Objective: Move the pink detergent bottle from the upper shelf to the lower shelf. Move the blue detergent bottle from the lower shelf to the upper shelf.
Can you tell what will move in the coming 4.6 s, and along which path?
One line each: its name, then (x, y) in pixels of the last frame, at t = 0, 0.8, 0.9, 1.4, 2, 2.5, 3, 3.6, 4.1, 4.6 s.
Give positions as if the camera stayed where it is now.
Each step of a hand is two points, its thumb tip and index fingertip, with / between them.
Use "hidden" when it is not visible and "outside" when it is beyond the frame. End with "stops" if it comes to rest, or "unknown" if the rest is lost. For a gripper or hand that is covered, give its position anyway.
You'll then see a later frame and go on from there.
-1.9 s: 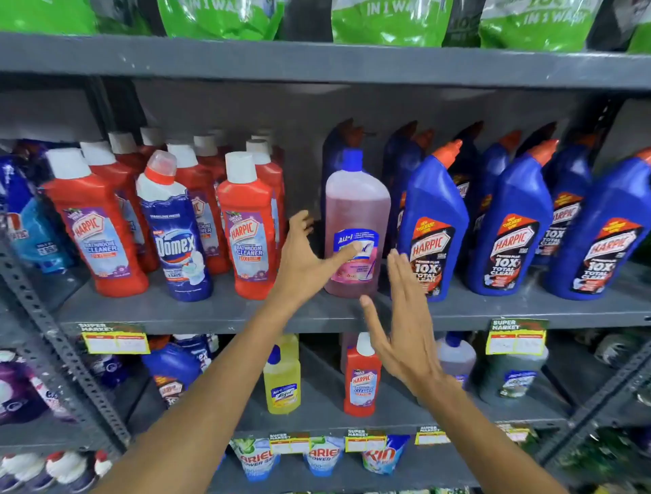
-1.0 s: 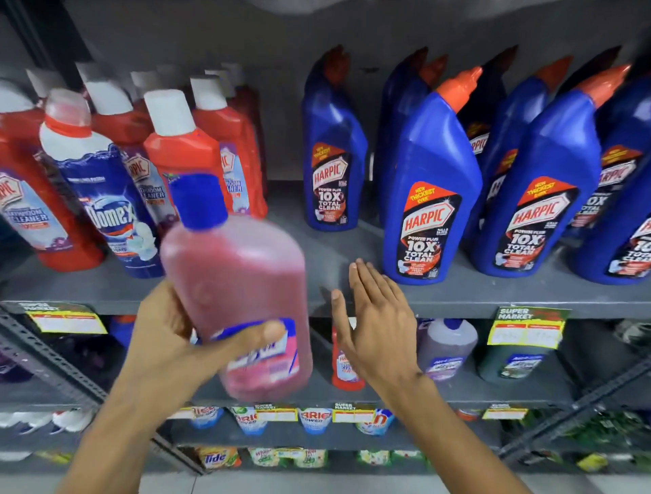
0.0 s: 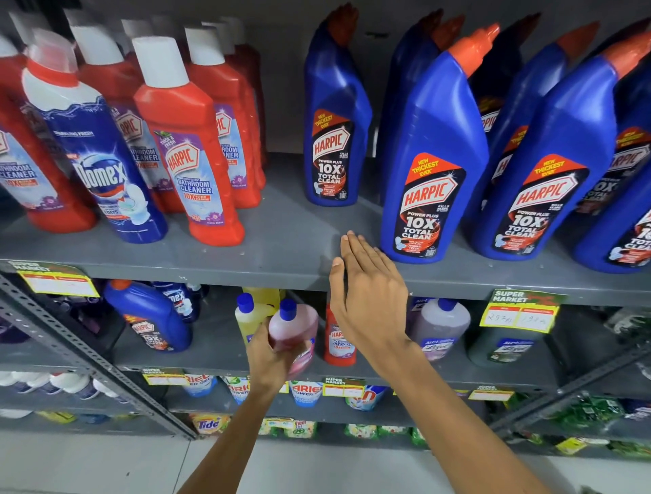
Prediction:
blue Harpic bottle with orange cap: (148, 316) (148, 316) (148, 316) (148, 316) (148, 316) (132, 314) (124, 319) (164, 302) (314, 157) (322, 155)
left hand: (306, 348)/(281, 322) (310, 340)/(286, 315) (309, 343)/(286, 317) (291, 364)/(280, 350) (142, 377)/(129, 361) (151, 339)/(149, 324) (144, 351)/(146, 331) (199, 364)/(211, 307) (317, 203)/(306, 146) (322, 199)/(314, 147)
right hand: (344, 259)/(354, 238) (347, 259)/(355, 238) (347, 259)/(355, 238) (341, 261)/(349, 239) (188, 363)/(196, 336) (199, 355)/(213, 335) (192, 354)/(202, 331) (335, 312)/(342, 279) (351, 265)/(359, 248) (351, 266)/(360, 249)

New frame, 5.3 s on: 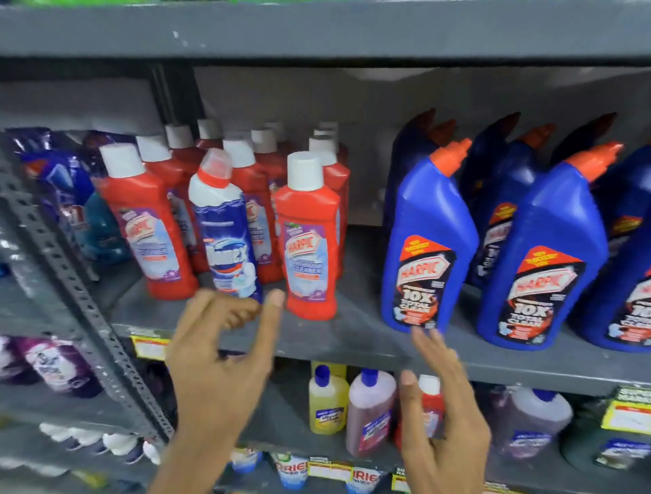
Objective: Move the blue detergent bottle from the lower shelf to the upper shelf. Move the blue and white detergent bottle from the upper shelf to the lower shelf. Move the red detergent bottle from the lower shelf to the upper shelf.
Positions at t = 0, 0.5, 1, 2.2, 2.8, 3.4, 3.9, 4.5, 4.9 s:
blue and white Domex bottle: (225, 232) (230, 236) (125, 259) (221, 389) stops
red Harpic bottle with white cap: (427, 410) (427, 410) (427, 410) (427, 410) (427, 410) (427, 410) (422, 415) (424, 420) (383, 444)
left hand: (278, 298)/(261, 313) (241, 260)/(225, 227) (150, 310)/(140, 258) (228, 407)/(223, 377) (221, 416)/(211, 382) (410, 472)/(397, 440) (435, 430)/(407, 399) (433, 438)/(407, 409) (394, 474)/(367, 434)
right hand: (410, 373)/(419, 336) (255, 329)/(267, 304) (260, 328)/(268, 310) (260, 326)/(269, 309) (259, 330)/(265, 311) (438, 488)/(439, 457) (445, 454)/(454, 432) (447, 455)/(450, 436) (426, 456)/(423, 418)

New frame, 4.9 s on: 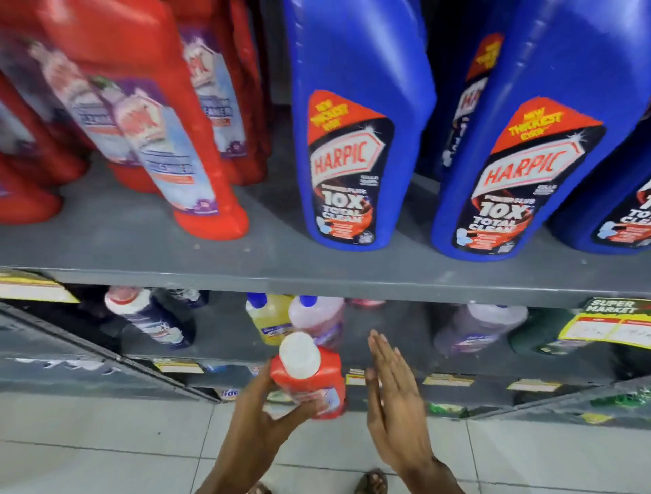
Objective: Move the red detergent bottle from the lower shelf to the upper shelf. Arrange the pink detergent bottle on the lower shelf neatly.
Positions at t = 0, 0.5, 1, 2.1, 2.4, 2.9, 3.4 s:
pink detergent bottle with blue cap: (317, 319) (317, 319) (317, 319) (317, 319) (317, 319) (320, 325) (358, 326)
red Harpic bottle with white cap: (308, 377) outside (15, 123) (15, 107) stops
left hand: (316, 409)/(296, 363) outside (23, 161)/(10, 97) (0, 265)/outside (228, 397)/(215, 378) (331, 347)/(310, 320) (353, 344)/(341, 314)
right hand: (368, 371)/(369, 334) (122, 309)/(136, 257) (141, 262)/(167, 234) (172, 328)/(167, 296) (333, 380)/(351, 350) (391, 360)/(403, 341) (391, 365)/(405, 340)

